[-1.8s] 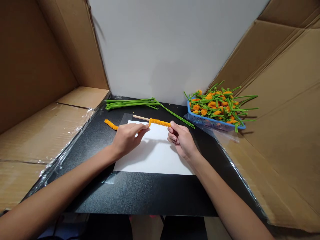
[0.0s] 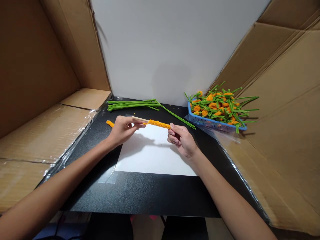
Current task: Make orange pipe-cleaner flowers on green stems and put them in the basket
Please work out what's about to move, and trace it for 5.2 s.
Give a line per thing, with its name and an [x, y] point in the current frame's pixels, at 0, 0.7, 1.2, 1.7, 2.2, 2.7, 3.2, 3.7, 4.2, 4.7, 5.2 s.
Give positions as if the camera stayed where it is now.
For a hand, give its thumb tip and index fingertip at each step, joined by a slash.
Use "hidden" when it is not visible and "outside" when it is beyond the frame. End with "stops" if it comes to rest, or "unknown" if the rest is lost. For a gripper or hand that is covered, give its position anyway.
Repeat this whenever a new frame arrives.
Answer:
thin wooden stick: [151, 123] [149, 138] [157, 122] [151, 130] [153, 128] [151, 121] [149, 129] [150, 144] [149, 131] [153, 124] [150, 127]
coiled orange pipe cleaner: [159, 124] [154, 137] [164, 123] [159, 130] [160, 128] [158, 124] [156, 131] [157, 143] [155, 132] [159, 126] [156, 130]
left hand: [145, 124]/[146, 125] [143, 133]/[144, 134] [146, 128]/[153, 124] [147, 129]/[146, 130] [145, 126]/[146, 129] [146, 125]/[147, 126] [145, 129]/[144, 128] [146, 141]/[147, 142] [142, 127]/[148, 131] [143, 127]/[153, 125] [140, 126]/[146, 127]
right hand: [169, 123]/[174, 134] [163, 134]/[177, 141] [174, 120]/[179, 133] [169, 127]/[177, 138] [169, 126]/[178, 137] [167, 123]/[169, 134] [165, 130]/[175, 138] [165, 140]/[178, 147] [164, 130]/[175, 140] [167, 124]/[174, 136] [164, 132]/[174, 140]

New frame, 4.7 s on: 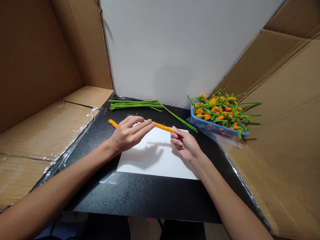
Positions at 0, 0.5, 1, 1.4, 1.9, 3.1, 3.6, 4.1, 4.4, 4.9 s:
thin wooden stick: [156, 125] [153, 127] [155, 129] [153, 130] [154, 130] [151, 147] [152, 145] [151, 147] [152, 146] [155, 138]
coiled orange pipe cleaner: [162, 127] [159, 131] [162, 132] [160, 131] [159, 131] [156, 144] [157, 143] [156, 144] [157, 143] [159, 136]
left hand: [147, 128]/[157, 127] [143, 127]/[150, 128] [146, 126]/[148, 130] [145, 125]/[143, 129] [151, 134]/[151, 130] [156, 147]/[154, 150] [154, 147]/[156, 149] [157, 147]/[156, 150] [154, 147]/[155, 149] [157, 139]/[158, 138]
right hand: [170, 126]/[176, 138] [167, 133]/[177, 142] [169, 129]/[180, 143] [169, 125]/[171, 147] [170, 125]/[176, 141] [162, 130]/[172, 145] [162, 130]/[171, 144] [162, 130]/[172, 143] [162, 129]/[172, 143] [169, 124]/[177, 140]

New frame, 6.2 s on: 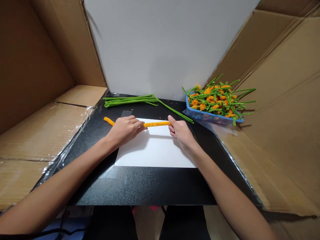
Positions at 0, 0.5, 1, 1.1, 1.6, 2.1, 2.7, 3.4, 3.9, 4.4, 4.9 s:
thin wooden stick: [151, 125] [148, 127] [146, 133] [146, 134] [147, 138] [146, 141] [142, 126] [136, 133] [142, 127] [139, 129] [132, 111]
coiled orange pipe cleaner: [157, 124] [154, 127] [153, 134] [153, 135] [155, 138] [154, 141] [147, 126] [149, 131] [152, 127] [154, 131] [180, 121]
left hand: [144, 127]/[141, 126] [144, 128]/[140, 129] [145, 132]/[143, 134] [146, 134]/[144, 136] [148, 139]/[148, 140] [148, 143]/[150, 143] [139, 128]/[143, 127] [150, 134]/[148, 134] [145, 129]/[145, 131] [145, 129]/[141, 132] [123, 111]/[121, 114]
right hand: [167, 113]/[175, 130] [162, 120]/[168, 137] [153, 133]/[159, 143] [152, 136]/[159, 145] [151, 142]/[159, 148] [150, 144]/[161, 150] [156, 132]/[159, 136] [152, 132]/[154, 138] [156, 131]/[153, 119] [149, 134]/[152, 134] [178, 117]/[175, 121]

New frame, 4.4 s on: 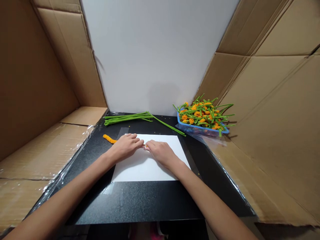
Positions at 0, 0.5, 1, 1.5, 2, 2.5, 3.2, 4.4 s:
thin wooden stick: [135, 145] [129, 128] [137, 124] stops
coiled orange pipe cleaner: [149, 146] [173, 135] [164, 141] [166, 144] [162, 144] [142, 141] [143, 140] [144, 145]
green pipe cleaner: [168, 125] [168, 125] [168, 125] [167, 124] [170, 119] [205, 119] [183, 151] [176, 147]
left hand: [140, 144]/[137, 147] [121, 128]/[119, 131] [133, 122]/[130, 126] [161, 139]/[163, 136] [163, 143]/[163, 143] [144, 144]/[145, 139] [144, 141]/[146, 140] [147, 145]/[146, 145]
right hand: [145, 149]/[148, 149] [170, 131]/[168, 135] [160, 143]/[159, 138] [178, 132]/[175, 129] [187, 123]/[184, 124] [251, 114]/[252, 115] [156, 140]/[153, 139] [154, 145]/[153, 144]

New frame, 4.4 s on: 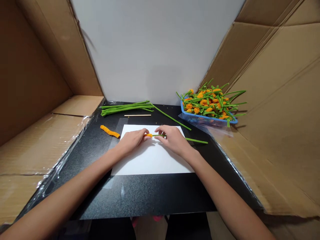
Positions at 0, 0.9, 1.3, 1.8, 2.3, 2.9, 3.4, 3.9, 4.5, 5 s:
coiled orange pipe cleaner: [145, 136] [147, 135] [145, 133] [146, 133] [146, 133] [150, 128] [150, 127] [149, 126] [150, 128] [150, 123]
green pipe cleaner: [180, 139] [174, 140] [167, 134] [166, 135] [164, 135] [165, 131] [163, 130] [161, 130] [160, 128] [160, 128]
left hand: [149, 137]/[147, 137] [148, 137]/[146, 140] [147, 135]/[144, 138] [147, 136]/[145, 139] [148, 136]/[145, 138] [145, 130]/[143, 128] [145, 127]/[143, 125] [143, 125]/[141, 124] [145, 129]/[143, 127] [143, 126]/[141, 120]
right hand: [156, 136]/[154, 135] [155, 134]/[154, 137] [159, 132]/[156, 134] [157, 133]/[155, 135] [156, 134]/[153, 137] [161, 131]/[160, 133] stops

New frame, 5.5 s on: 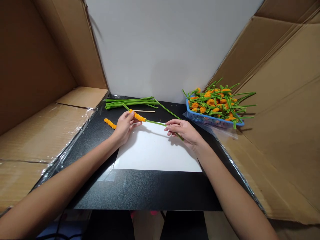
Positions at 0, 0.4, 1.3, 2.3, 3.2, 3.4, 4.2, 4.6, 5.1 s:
coiled orange pipe cleaner: [138, 117] [138, 120] [149, 135] [149, 140] [149, 128] [149, 126] [151, 127] [152, 127] [150, 130]
green pipe cleaner: [153, 122] [151, 121] [156, 142] [158, 145] [155, 141] [153, 136] [153, 136] [153, 138] [152, 142]
left hand: [137, 110]/[135, 114] [136, 115]/[140, 114] [155, 125]/[157, 129] [155, 128]/[150, 138] [158, 132]/[153, 129] [154, 128]/[153, 124] [155, 129]/[154, 127] [155, 130]/[154, 128] [157, 130]/[156, 130]
right hand: [166, 128]/[166, 125] [173, 120]/[172, 117] [168, 127]/[159, 122] [168, 130]/[156, 128] [164, 126]/[162, 127] [166, 125]/[163, 127] [167, 124]/[162, 125] [166, 124]/[162, 125] [164, 127]/[158, 128]

